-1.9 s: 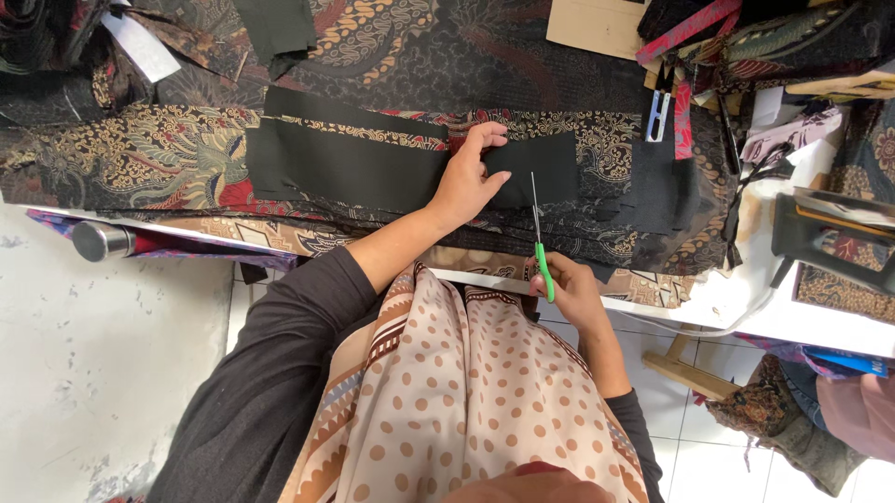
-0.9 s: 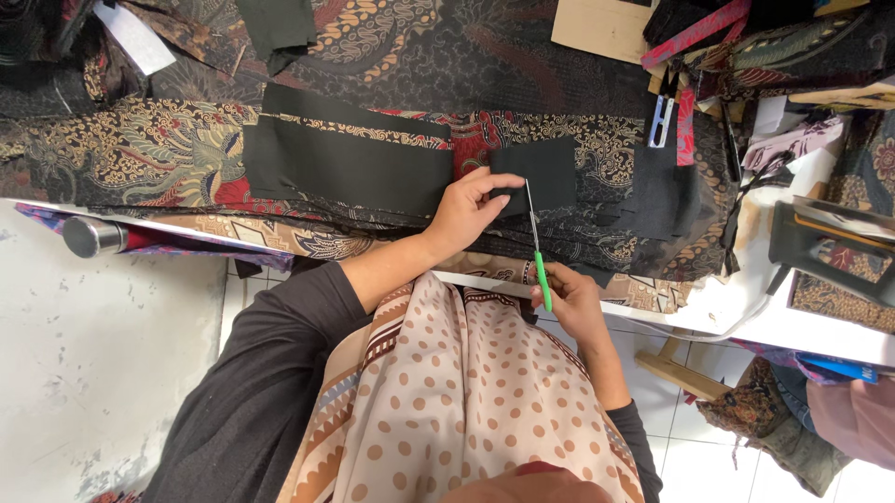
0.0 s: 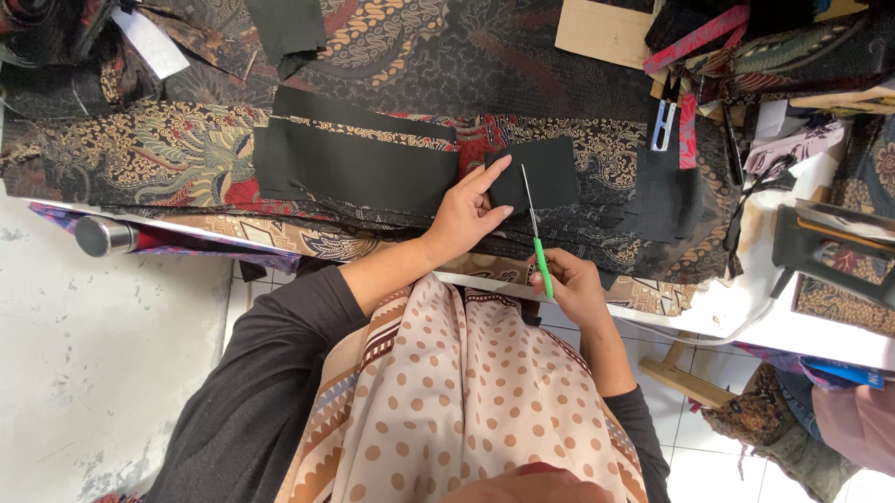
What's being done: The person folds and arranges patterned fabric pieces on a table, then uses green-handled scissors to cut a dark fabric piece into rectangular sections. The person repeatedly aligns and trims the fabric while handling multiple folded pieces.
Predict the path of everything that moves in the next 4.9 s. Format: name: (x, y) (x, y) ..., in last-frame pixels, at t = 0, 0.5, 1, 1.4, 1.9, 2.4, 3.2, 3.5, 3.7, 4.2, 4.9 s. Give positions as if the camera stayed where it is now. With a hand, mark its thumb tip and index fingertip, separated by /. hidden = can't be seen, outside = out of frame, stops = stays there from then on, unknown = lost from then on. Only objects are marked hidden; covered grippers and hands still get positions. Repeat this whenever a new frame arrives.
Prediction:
green-handled scissors: (536, 235) (533, 229) (529, 221) (529, 215) (523, 200) (513, 186) (635, 279) (709, 270) (711, 258) (716, 249) (711, 246)
small black fabric piece: (534, 175) (535, 175) (533, 177) (532, 177) (532, 178) (528, 178) (565, 169) hidden hidden hidden hidden
long black fabric panel: (355, 169) (355, 169) (355, 169) (355, 169) (355, 169) (355, 169) (355, 169) (396, 162) (363, 166) (336, 160) (336, 160)
small black fabric piece: hidden hidden hidden hidden hidden hidden hidden hidden hidden (672, 186) (609, 181)
left hand: (509, 213)/(510, 156) (508, 217)/(508, 157) (507, 224)/(507, 163) (504, 229)/(508, 167) (497, 230)/(504, 169) (485, 234)/(500, 176) (559, 171)/(555, 146) (401, 138)/(395, 121) (343, 122)/(320, 87) (632, 171)/(641, 167) (614, 167)/(621, 164)
right hand: (532, 275)/(529, 262) (531, 270)/(528, 254) (528, 260)/(525, 248) (525, 252)/(523, 240) (520, 241)/(521, 230) (511, 226)/(511, 215) (647, 327)/(618, 295) (690, 300)/(671, 276) (694, 283)/(677, 260) (689, 267)/(681, 254) (682, 260)/(679, 249)

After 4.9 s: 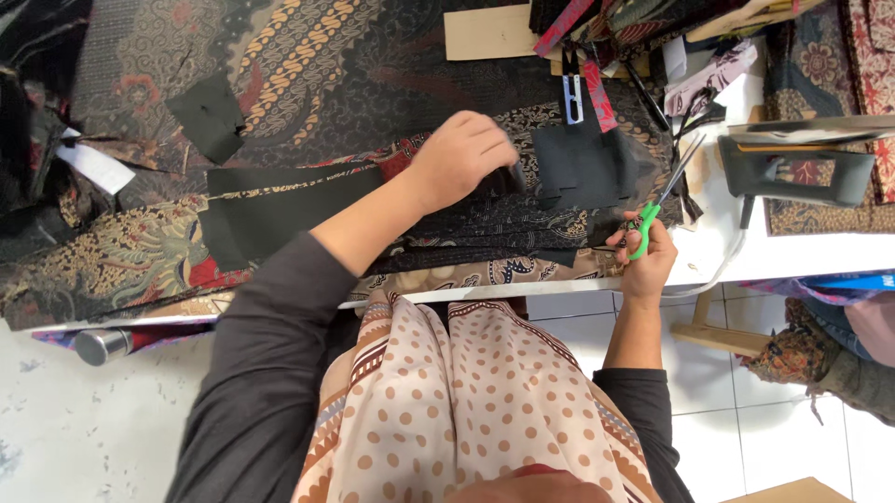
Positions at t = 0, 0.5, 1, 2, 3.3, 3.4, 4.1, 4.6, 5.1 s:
green-handled scissors: (657, 204) (640, 201) (622, 215) (490, 216) (504, 280) (516, 278) (574, 266) (529, 217) (517, 217)
small black fabric piece: (501, 177) (366, 202) (407, 188) (453, 195) (449, 200) (452, 206) (495, 180) (461, 187) (483, 190)
left hand: (501, 163)/(505, 159) (304, 213)/(307, 208) (401, 198)/(410, 173) (436, 211)/(423, 163) (428, 237)/(428, 218) (433, 229)/(426, 196) (509, 161)/(512, 133) (450, 196)/(441, 170) (468, 188)/(456, 177)
right hand: (632, 226)/(629, 215) (610, 224)/(612, 211) (599, 251)/(591, 226) (467, 255)/(468, 219) (525, 321)/(512, 298) (533, 318)/(518, 294) (576, 310)/(557, 282) (522, 255)/(519, 247) (514, 243)/(510, 245)

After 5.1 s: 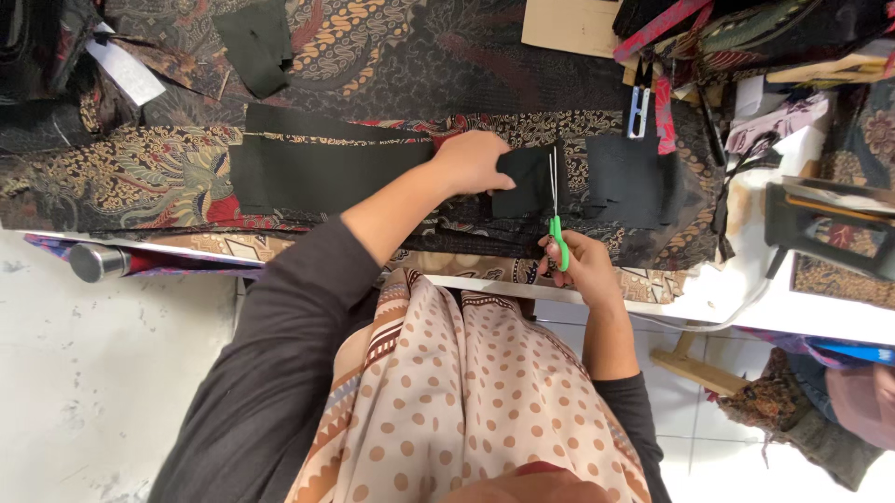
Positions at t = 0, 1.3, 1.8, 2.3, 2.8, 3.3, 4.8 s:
green-handled scissors: (555, 215) (538, 251) (532, 243) (534, 240) (532, 234) (531, 223) (515, 196)
left hand: (512, 177)/(500, 163) (506, 186)/(509, 152) (505, 193)/(508, 155) (504, 196)/(509, 154) (504, 200)/(508, 153) (506, 205)/(510, 157) (494, 234)/(502, 187)
right hand: (549, 241)/(541, 242) (532, 289)/(528, 271) (528, 280)/(525, 267) (526, 279)/(524, 264) (523, 272)/(521, 258) (523, 261)/(520, 250) (518, 232)/(517, 228)

